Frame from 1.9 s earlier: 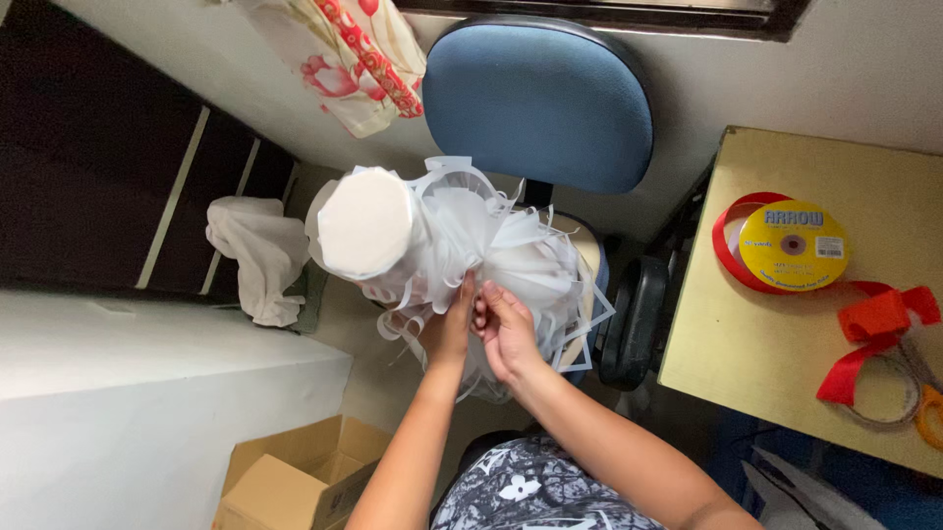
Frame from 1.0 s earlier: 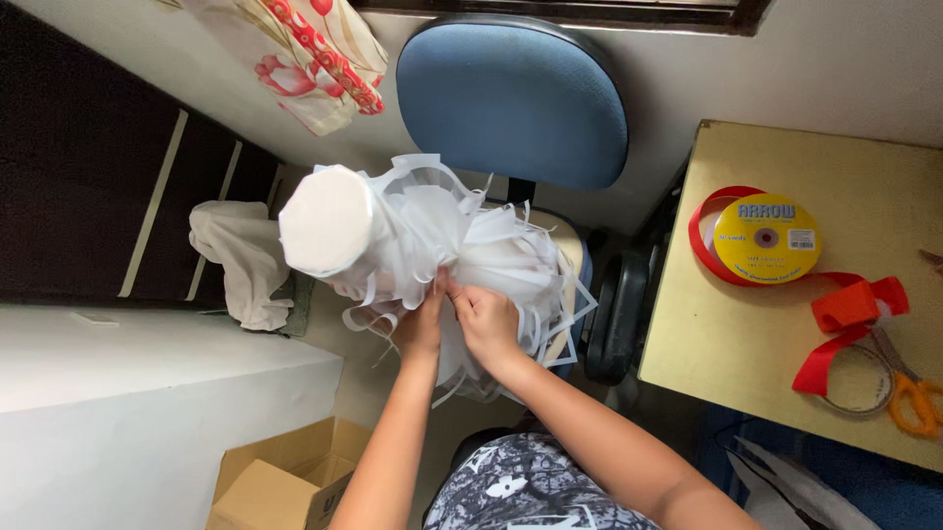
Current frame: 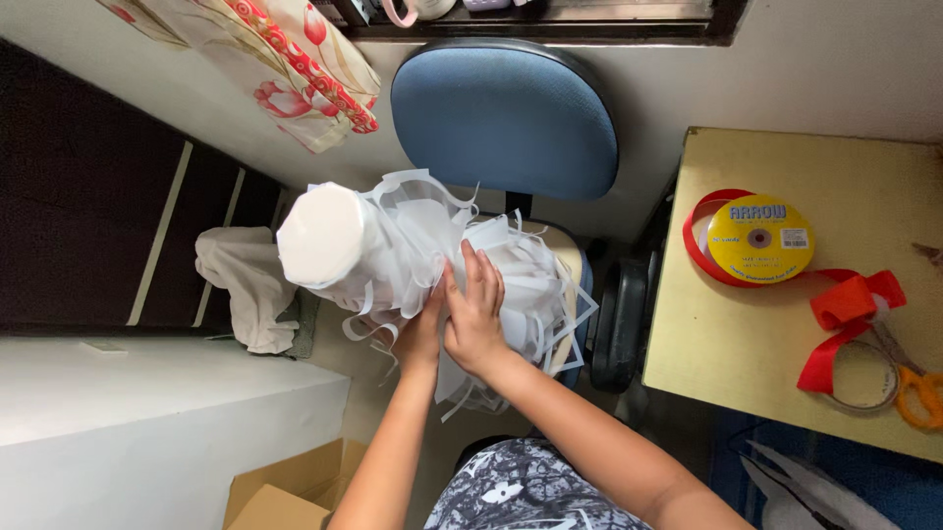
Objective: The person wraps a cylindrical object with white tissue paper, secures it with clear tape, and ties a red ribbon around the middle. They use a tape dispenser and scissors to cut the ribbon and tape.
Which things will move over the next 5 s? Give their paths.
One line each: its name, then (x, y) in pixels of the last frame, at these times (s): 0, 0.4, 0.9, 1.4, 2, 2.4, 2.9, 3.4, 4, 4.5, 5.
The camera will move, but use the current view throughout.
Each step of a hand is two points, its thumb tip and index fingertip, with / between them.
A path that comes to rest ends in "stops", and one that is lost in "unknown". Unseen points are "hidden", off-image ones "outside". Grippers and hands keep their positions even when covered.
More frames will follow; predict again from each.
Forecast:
red tape dispenser: (844, 303) (844, 303) (844, 303) (844, 303) (844, 303) (844, 303) (844, 303) (902, 249) (780, 241) (757, 231) (717, 218)
red satin ribbon: (827, 352) (827, 352) (827, 352) (827, 352) (827, 352) (827, 352) (827, 352) (936, 285) (903, 282) stops
left hand: (438, 285)/(425, 267) (421, 291)/(421, 281) (419, 291)/(394, 262) (414, 296)/(407, 249) (433, 314)/(373, 260) (503, 374)/(505, 364) (762, 282)/(798, 250) (854, 304)/(888, 238) (772, 255)/(758, 207) (758, 248)/(746, 197) (706, 234)/(708, 190)
right hand: (458, 312)/(446, 259) (469, 283)/(488, 218) (442, 282)/(426, 209) (428, 299)/(447, 258) (461, 317)/(488, 232) (570, 280)/(577, 245) (916, 290)/outside (914, 273)/outside outside (802, 263)/(812, 235) (877, 234)/(878, 238)

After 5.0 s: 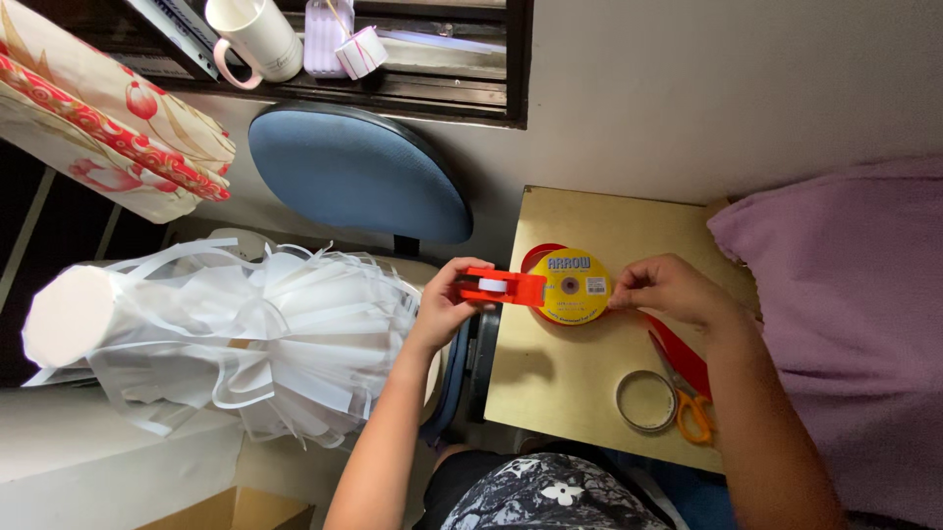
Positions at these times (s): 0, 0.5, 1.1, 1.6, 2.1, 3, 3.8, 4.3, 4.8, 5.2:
white paper-wrapped bouquet with cylindrical base: (239, 339) (239, 339) (239, 339) (239, 339) (239, 339) (234, 342) (245, 340) (221, 354) (220, 352) (229, 345)
red tape dispenser: (500, 287) (571, 297) (567, 283) stops
strip of clear tape: (581, 299) (534, 312) (474, 328) (384, 418) (320, 446) (328, 356) (311, 354) (211, 392) (216, 383) (239, 403)
left hand: (488, 302)/(487, 266) (558, 310)/(549, 262) (434, 321)/(466, 318) (346, 385)/(390, 411) (285, 448)/(286, 442) (232, 391)/(130, 346) (236, 350)/(133, 308) (248, 353)/(143, 307) (242, 350)/(179, 310) (231, 366)/(156, 312)
right hand: (611, 303)/(615, 305) (636, 261)/(651, 227) (478, 342)/(478, 334) (379, 424)/(383, 427) (355, 447)/(358, 442) (313, 372)/(341, 337) (299, 360)/(311, 346) (220, 404)/(216, 395) (227, 395)/(221, 386) (250, 414)/(238, 406)

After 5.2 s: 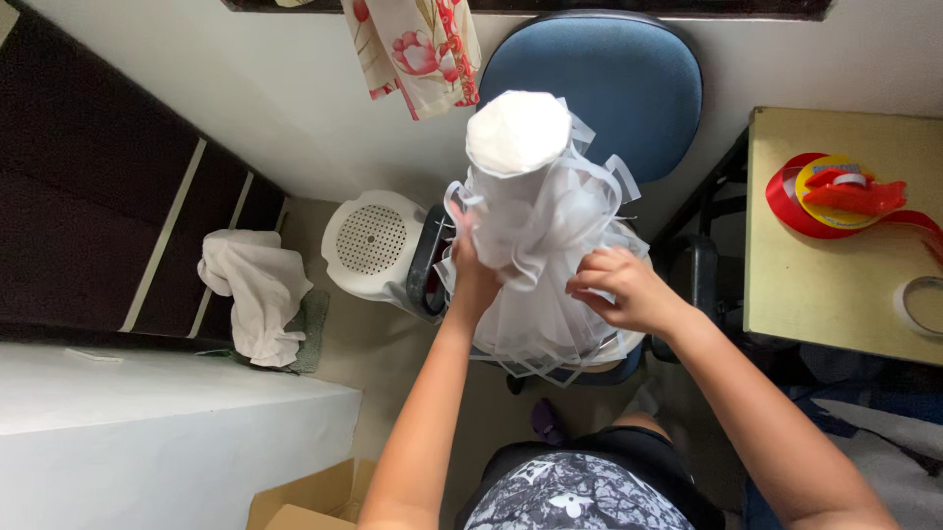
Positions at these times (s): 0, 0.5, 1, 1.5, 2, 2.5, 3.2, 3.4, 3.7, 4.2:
strip of clear tape: (567, 287) (557, 319) (556, 364) (554, 327) (564, 275) (542, 246) (542, 241) (541, 238) hidden hidden
left hand: (528, 263)/(467, 201) (541, 320)/(553, 306) (541, 340)/(555, 358) (539, 328)/(537, 325) (525, 253)/(438, 194) (527, 241)/(438, 188) (535, 248)/(432, 188) (528, 241)/(426, 189) (523, 243)/(425, 191) (518, 253)/(424, 196)
right hand: (578, 300)/(570, 290) (572, 334)/(561, 328) (590, 370)/(563, 368) (583, 345)/(573, 331) (568, 283)/(571, 273) (549, 258)/(556, 246) (549, 243)/(553, 237) (543, 240)/(562, 235) (549, 247)/(578, 240) (548, 243)/(601, 245)

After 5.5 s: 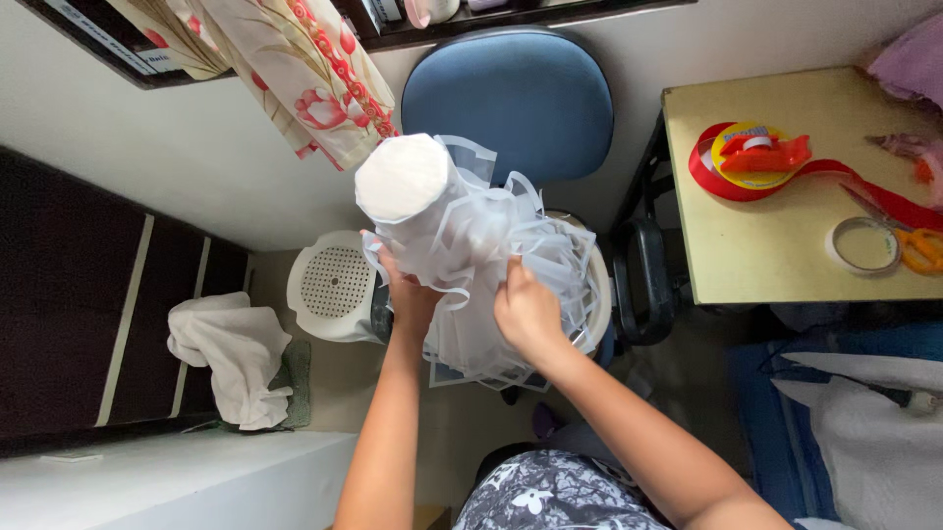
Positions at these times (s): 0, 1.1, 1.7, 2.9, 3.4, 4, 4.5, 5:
white paper-wrapped bouquet with cylindrical base: (469, 258) (475, 255) (495, 240) (493, 253) (506, 237) (523, 218) (518, 220) (525, 213)
left hand: (458, 276)/(376, 229) (465, 279)/(391, 231) (511, 277)/(435, 262) (526, 279)/(462, 300) (551, 201)/(528, 177) (528, 203)/(523, 204) stops
right hand: (504, 285)/(512, 260) (507, 253)/(508, 253) (531, 212)/(522, 179) (513, 237)/(480, 200) (536, 231)/(537, 204) (530, 236)/(533, 227) (524, 243)/(518, 235) (535, 236)/(525, 222)

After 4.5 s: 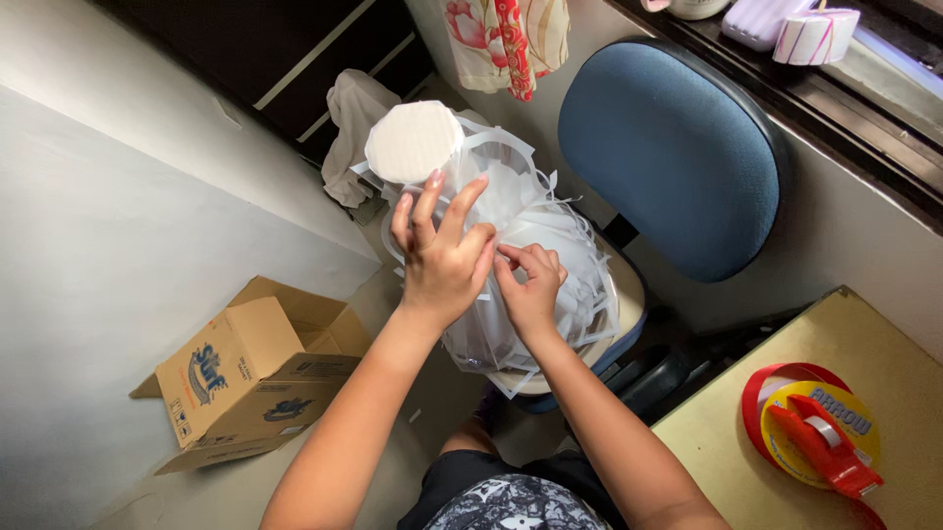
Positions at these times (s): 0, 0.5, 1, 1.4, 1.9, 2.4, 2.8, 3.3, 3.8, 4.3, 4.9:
left hand: (493, 236)/(485, 237) (492, 237)/(485, 236) (491, 237)/(484, 238) (484, 230)/(476, 231) (512, 264)/(479, 264) (490, 242)/(481, 251) (492, 244)/(478, 250) (497, 279)/(490, 250) (460, 299)/(470, 284) (475, 286)/(490, 276) (481, 297)/(494, 279)
right hand: (493, 261)/(496, 251) (496, 266)/(496, 247) (494, 253)/(498, 264) (498, 258)/(492, 261) (502, 261)/(500, 260) (502, 261)/(498, 263) (508, 275)/(503, 267) (500, 274)/(496, 258) (511, 275)/(495, 257) (497, 272)/(499, 257) (501, 271)/(507, 255)

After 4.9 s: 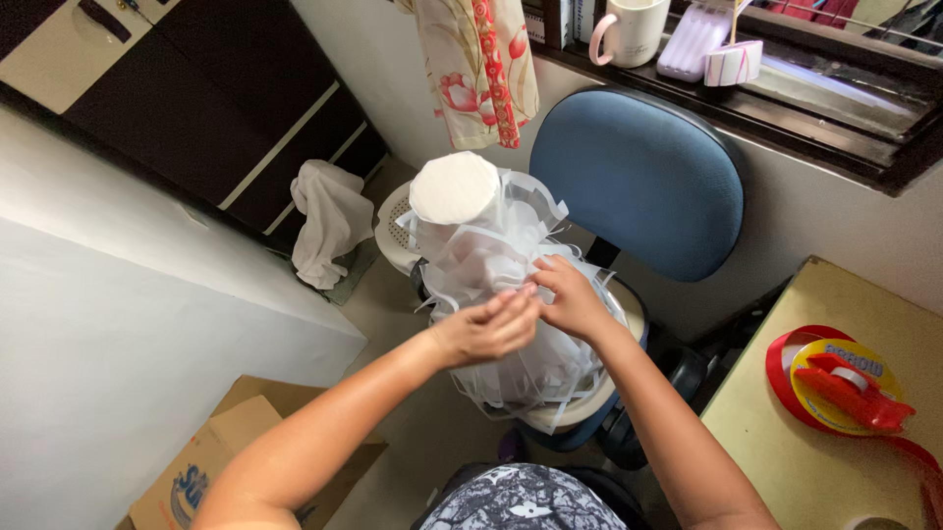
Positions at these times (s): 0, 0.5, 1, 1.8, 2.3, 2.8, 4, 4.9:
white paper-wrapped bouquet with cylindrical base: (505, 287) (498, 280) (503, 276) (498, 285) (495, 283) (487, 284) (493, 278) (492, 278)
left hand: (515, 328)/(525, 309) (487, 300)/(505, 271) (491, 298)/(508, 273) (512, 295)/(461, 213) (496, 269)/(491, 212) (505, 254)/(477, 217) (497, 255)/(486, 225) (462, 217)/(444, 164)
right hand: (526, 302)/(529, 286) (521, 307)/(523, 313) (515, 300)/(526, 287) (526, 292)/(525, 285) (513, 290)/(520, 278) (506, 297)/(511, 287) (507, 290)/(515, 287) (514, 276)/(513, 271)

